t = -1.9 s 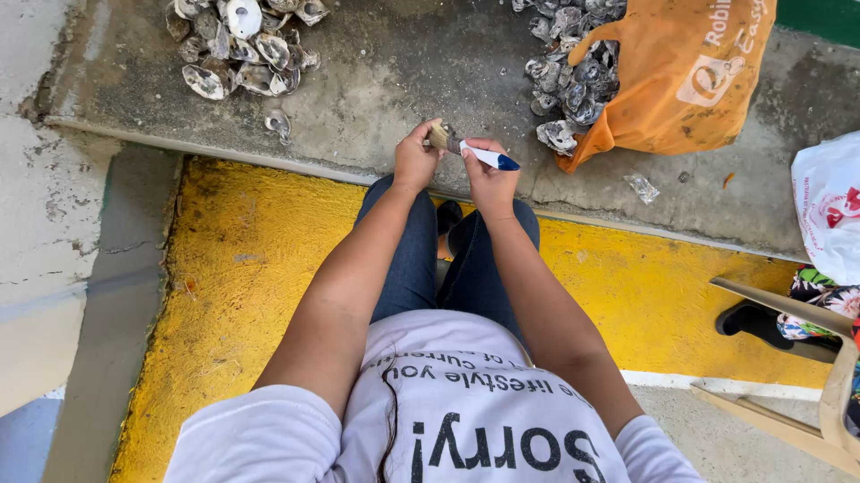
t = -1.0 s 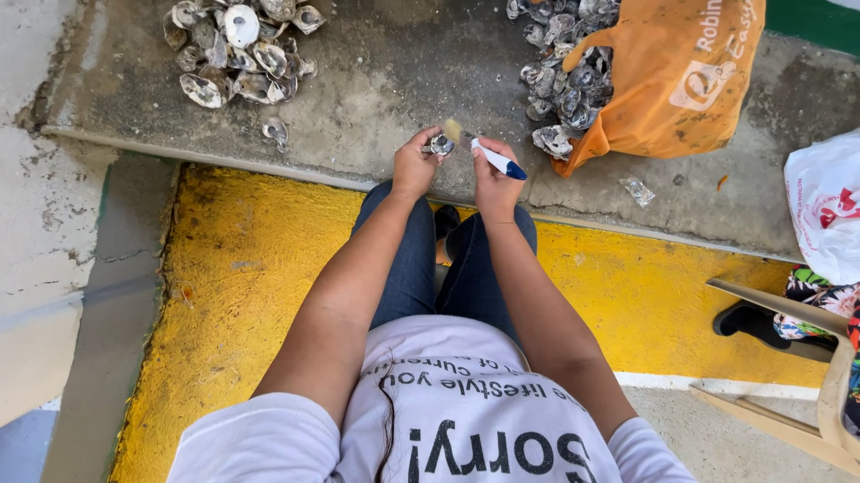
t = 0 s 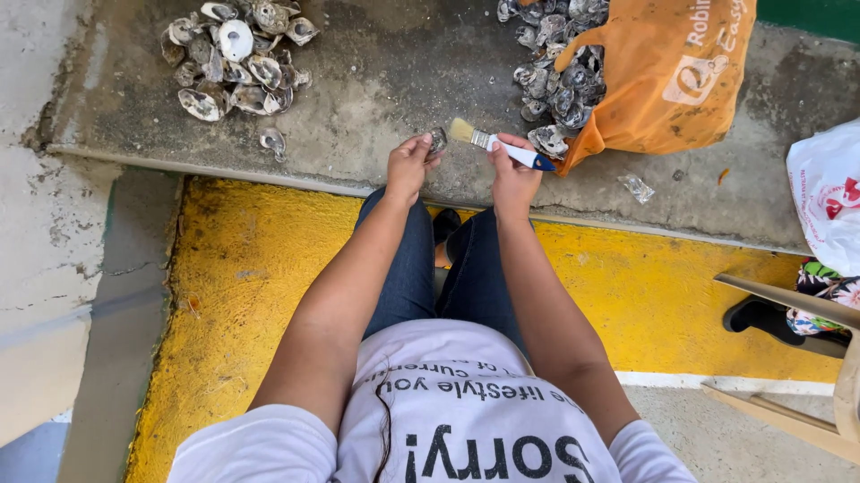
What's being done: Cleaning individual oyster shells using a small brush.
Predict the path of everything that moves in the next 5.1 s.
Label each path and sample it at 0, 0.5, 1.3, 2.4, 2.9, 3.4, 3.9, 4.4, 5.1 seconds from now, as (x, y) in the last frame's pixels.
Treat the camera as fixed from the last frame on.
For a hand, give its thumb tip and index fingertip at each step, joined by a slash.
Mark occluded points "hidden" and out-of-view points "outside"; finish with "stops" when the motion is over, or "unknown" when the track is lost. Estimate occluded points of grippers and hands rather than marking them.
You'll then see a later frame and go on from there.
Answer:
small brush with white and blue handle: (500, 146) (494, 150) (499, 143) (486, 151) (488, 144) (487, 143) (477, 145) (483, 148) (487, 146)
right hand: (496, 143)/(501, 136) (490, 147)/(494, 139) (499, 138)/(498, 134) (482, 150)/(486, 142) (481, 143)/(484, 134) (483, 141)/(486, 133) (477, 145)/(479, 136) (481, 145)/(482, 138) (485, 145)/(488, 137)

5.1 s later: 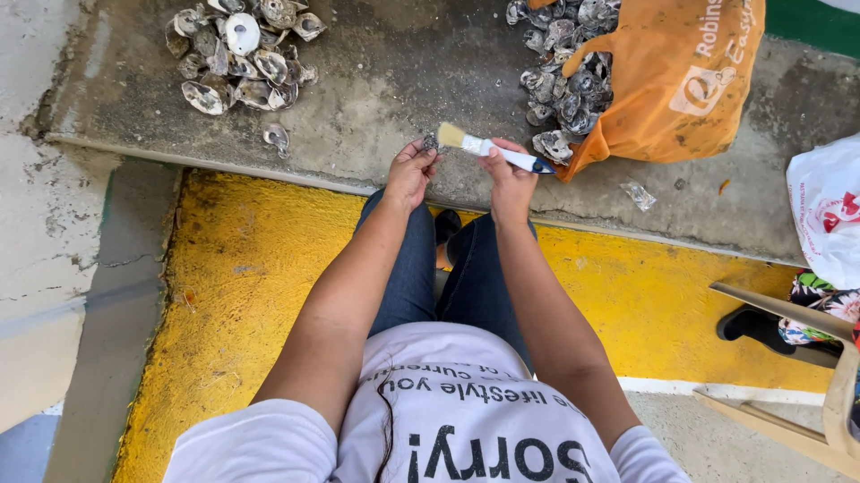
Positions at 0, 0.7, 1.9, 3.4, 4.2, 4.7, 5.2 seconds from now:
small dark gray oyster shell: (429, 144) (433, 140) (434, 138) (444, 126) (441, 113) (445, 113) (430, 106)
left hand: (432, 150)/(431, 140) (433, 150)/(430, 140) (433, 148)/(433, 139) (440, 130)/(444, 104) (436, 111)/(441, 95) (438, 107)/(440, 93) (428, 109)/(435, 98)

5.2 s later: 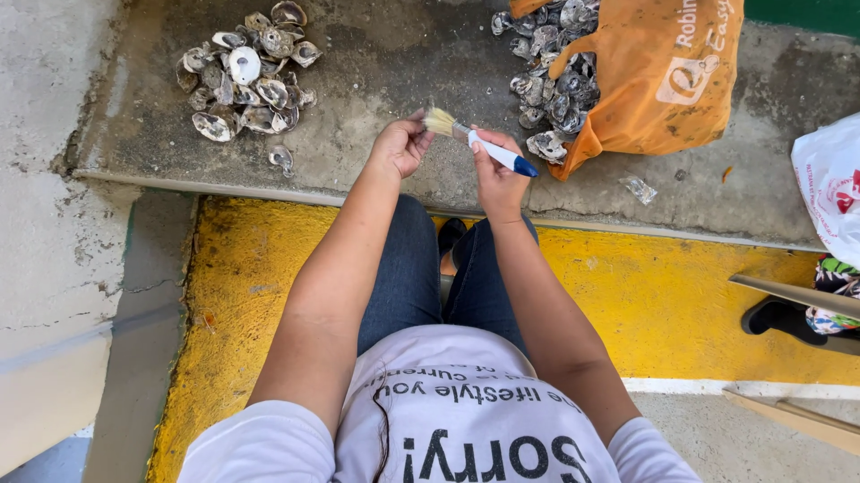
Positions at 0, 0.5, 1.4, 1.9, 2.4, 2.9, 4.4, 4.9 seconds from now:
small brush with white and blue handle: (480, 142) (486, 140) (487, 161) (476, 159) (492, 133) (492, 118) (471, 111) (459, 111)
small dark gray oyster shell: (422, 119) (430, 129) (245, 30) stops
cream-white oyster shell: (501, 23) (501, 23) (501, 23) (508, 23) (429, 56) (418, 96) (407, 101) (415, 99)
left hand: (419, 123)/(426, 111) (425, 133)/(433, 123) (351, 25)/(360, 17) (498, 28)/(496, 31) (410, 54)/(419, 51) (398, 100)/(406, 94) (408, 115)/(394, 95) (415, 111)/(410, 89)
right hand: (474, 146)/(479, 135) (478, 141)/(484, 131) (481, 160)/(485, 153) (467, 155)/(471, 150) (486, 132)/(492, 125) (485, 117)/(491, 110) (460, 113)/(465, 103) (453, 116)/(458, 105)

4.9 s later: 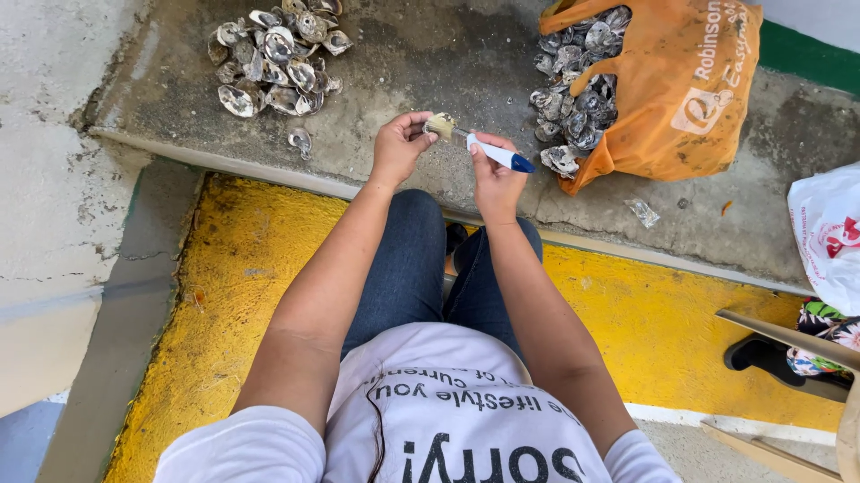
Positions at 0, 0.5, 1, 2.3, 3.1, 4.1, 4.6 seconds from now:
small brush with white and blue handle: (480, 144) (488, 144) (486, 143) (488, 150) (489, 154) (475, 161) (501, 148)
left hand: (435, 136)/(433, 115) (432, 134)/(429, 112) (433, 139)/(431, 118) (440, 132)/(441, 114) (430, 123)/(437, 127) (423, 116)/(432, 124) (426, 111)/(432, 116)
right hand: (473, 147)/(479, 137) (481, 146)/(485, 136) (477, 142)/(482, 134) (481, 151)/(486, 141) (485, 156)/(489, 148) (468, 160)/(472, 152) (496, 149)/(502, 140)

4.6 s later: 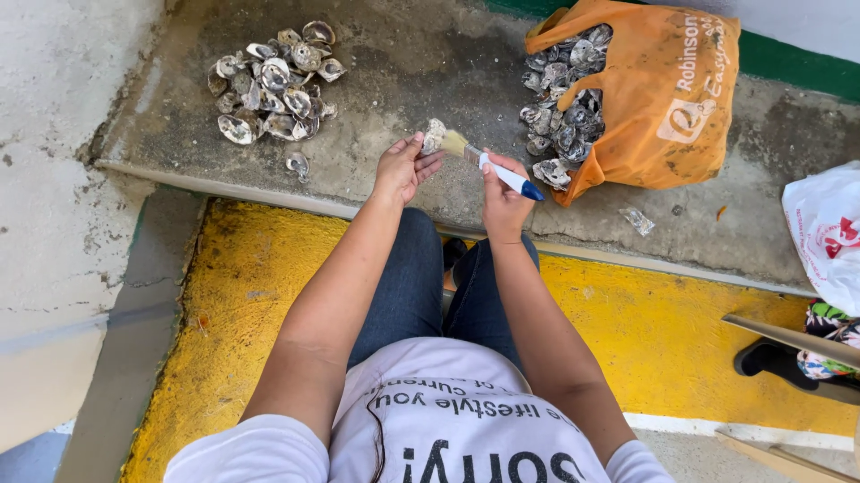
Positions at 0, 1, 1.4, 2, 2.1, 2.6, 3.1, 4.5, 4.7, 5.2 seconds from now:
small brush with white and blue handle: (490, 165) (497, 144) (507, 144) (501, 146) (504, 148) (500, 154) (478, 160) (487, 163) (496, 167) (488, 164)
cream-white oyster shell: (433, 136) (446, 111) (449, 113) (450, 110) (447, 113) (436, 119) (432, 125) (429, 148) stops
left hand: (418, 132)/(424, 136) (430, 111)/(438, 101) (439, 114)/(447, 104) (435, 111)/(443, 102) (432, 110)/(442, 102) (424, 105)/(436, 119) (422, 110)/(441, 128) (425, 150)/(429, 138) (423, 152)/(427, 139) (430, 160)/(433, 143)
right hand: (486, 166)/(491, 157) (495, 143)/(499, 133) (504, 145)/(509, 135) (500, 147)/(507, 137) (505, 148)/(511, 139) (490, 158)/(495, 149) (474, 161)/(479, 149) (483, 163)/(488, 155) (490, 163)/(493, 156) (481, 163)/(486, 156)

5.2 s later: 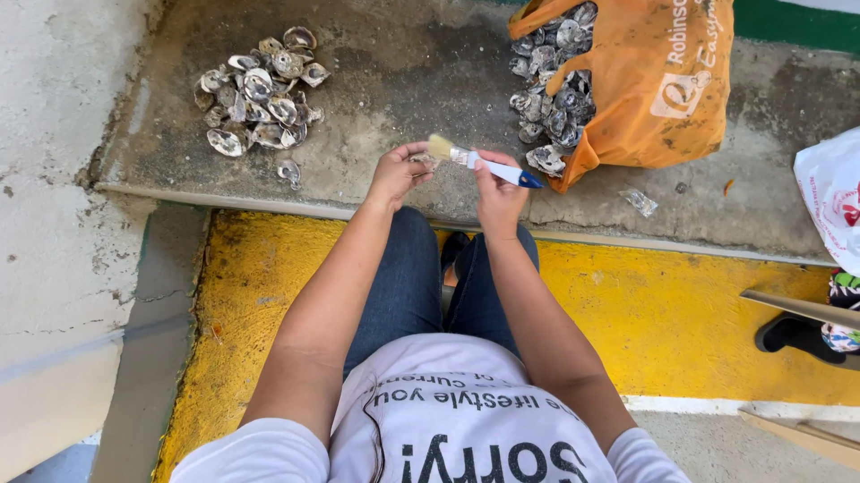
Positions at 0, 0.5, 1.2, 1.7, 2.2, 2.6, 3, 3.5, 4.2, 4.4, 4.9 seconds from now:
small brush with white and blue handle: (484, 162) (476, 166) (502, 185) (499, 202) (485, 198) (478, 196) (446, 173) (455, 193) (453, 193) (453, 196) (463, 190)
cream-white oyster shell: (427, 154) (416, 157) (297, 94) (248, 93) stops
small gray and white oyster shell: (519, 102) (519, 102) (519, 102) (519, 102) (532, 81) (480, 100) (386, 153) (397, 184) stops
left hand: (427, 162)/(428, 145) (426, 163)/(415, 125) (316, 114)/(317, 87) (319, 91)/(325, 76) (518, 117)/(531, 103) (477, 125)/(475, 111) (395, 162)/(401, 143) (407, 181)/(411, 165) stops
right hand: (477, 162)/(481, 154) (471, 167)/(476, 160) (507, 189)/(506, 183) (499, 200)/(503, 195) (472, 193)/(475, 189) (474, 193)/(477, 190) (444, 175)/(449, 164) (450, 194)/(455, 186) (450, 196)/(454, 188) (450, 197)/(453, 188) (457, 190)/(461, 182)

